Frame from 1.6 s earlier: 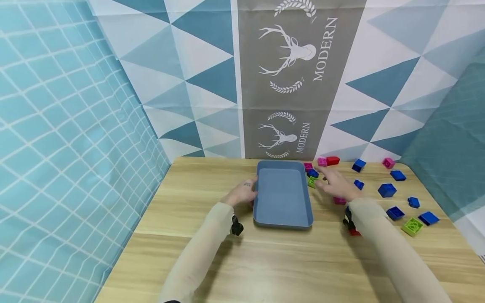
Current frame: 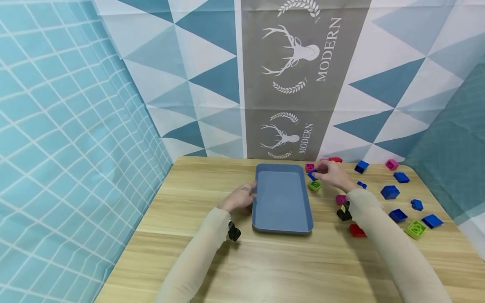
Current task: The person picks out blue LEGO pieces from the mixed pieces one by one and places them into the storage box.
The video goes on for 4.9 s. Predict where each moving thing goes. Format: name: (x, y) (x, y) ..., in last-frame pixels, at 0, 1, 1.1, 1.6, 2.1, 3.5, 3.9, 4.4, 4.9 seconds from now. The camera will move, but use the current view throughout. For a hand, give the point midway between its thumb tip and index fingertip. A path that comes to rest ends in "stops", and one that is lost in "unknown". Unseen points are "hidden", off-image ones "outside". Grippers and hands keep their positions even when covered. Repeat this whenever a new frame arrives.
blue square LEGO brick: (313, 175) (299, 214) (298, 216) (297, 220) stops
right hand: (311, 173) (294, 215) (294, 218) (291, 222) (291, 222) (338, 205) (347, 207) (347, 209) (347, 211)

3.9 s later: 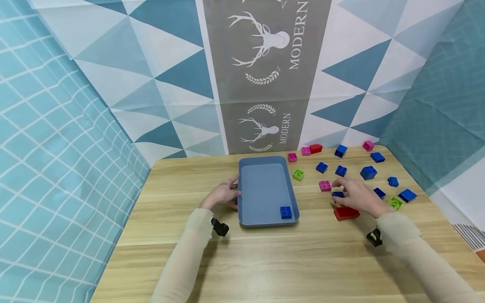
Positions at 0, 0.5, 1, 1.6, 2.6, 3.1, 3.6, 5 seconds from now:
blue square LEGO brick: (338, 196) (338, 196) (337, 196) (338, 196) (305, 188) (276, 198) (267, 212) (267, 215)
right hand: (330, 194) (330, 195) (330, 198) (330, 198) (298, 190) (271, 201) (261, 215) (271, 198)

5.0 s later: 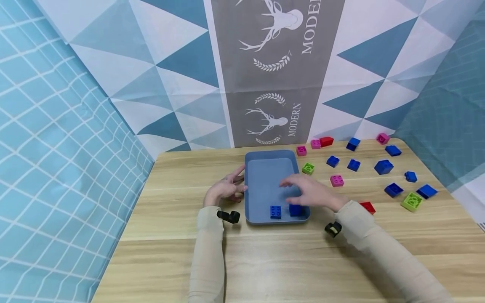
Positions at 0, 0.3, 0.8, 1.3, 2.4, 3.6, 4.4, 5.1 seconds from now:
blue square LEGO brick: (333, 161) (332, 161) (330, 162) (329, 164) (297, 169) (255, 208) (256, 213) (256, 213)
right hand: (280, 194) (306, 166) (324, 163) (323, 167) (290, 172) (247, 211) (255, 201) (311, 163)

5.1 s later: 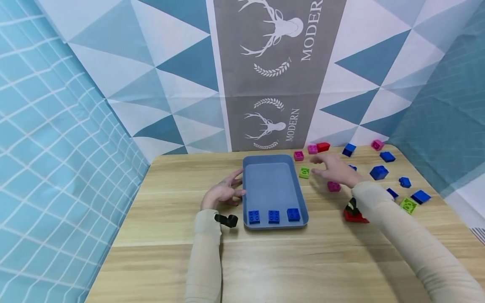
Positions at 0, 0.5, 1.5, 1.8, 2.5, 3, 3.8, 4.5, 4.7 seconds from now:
blue square LEGO brick: (352, 168) (352, 168) (341, 168) (324, 169) (292, 182) (289, 194) stops
right hand: (309, 167) (342, 167) (334, 171) (317, 171) (286, 186) (282, 198) (282, 196) (326, 183) (345, 182)

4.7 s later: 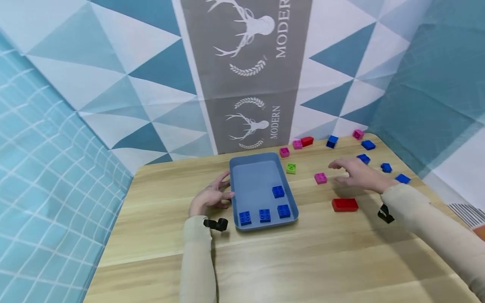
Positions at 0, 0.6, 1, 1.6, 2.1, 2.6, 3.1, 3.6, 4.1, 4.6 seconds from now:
dark blue square LEGO brick: (372, 183) (372, 183) (362, 177) (332, 174) (297, 175) (272, 182) (260, 193) stops
right hand: (330, 174) (367, 183) (356, 183) (324, 179) (291, 180) (266, 187) (252, 199) (253, 202) (261, 192) (300, 173)

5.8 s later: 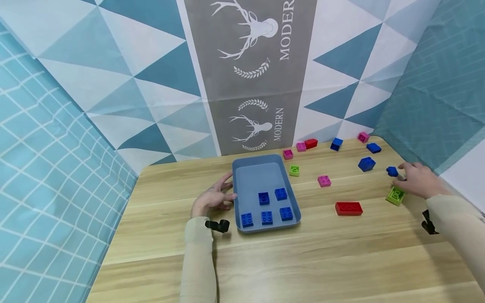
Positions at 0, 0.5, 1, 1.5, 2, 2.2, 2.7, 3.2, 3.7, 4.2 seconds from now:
blue LEGO brick: hidden hidden (398, 172) (359, 163) (324, 165) (311, 166) (269, 175) (246, 193) (242, 198) (240, 198)

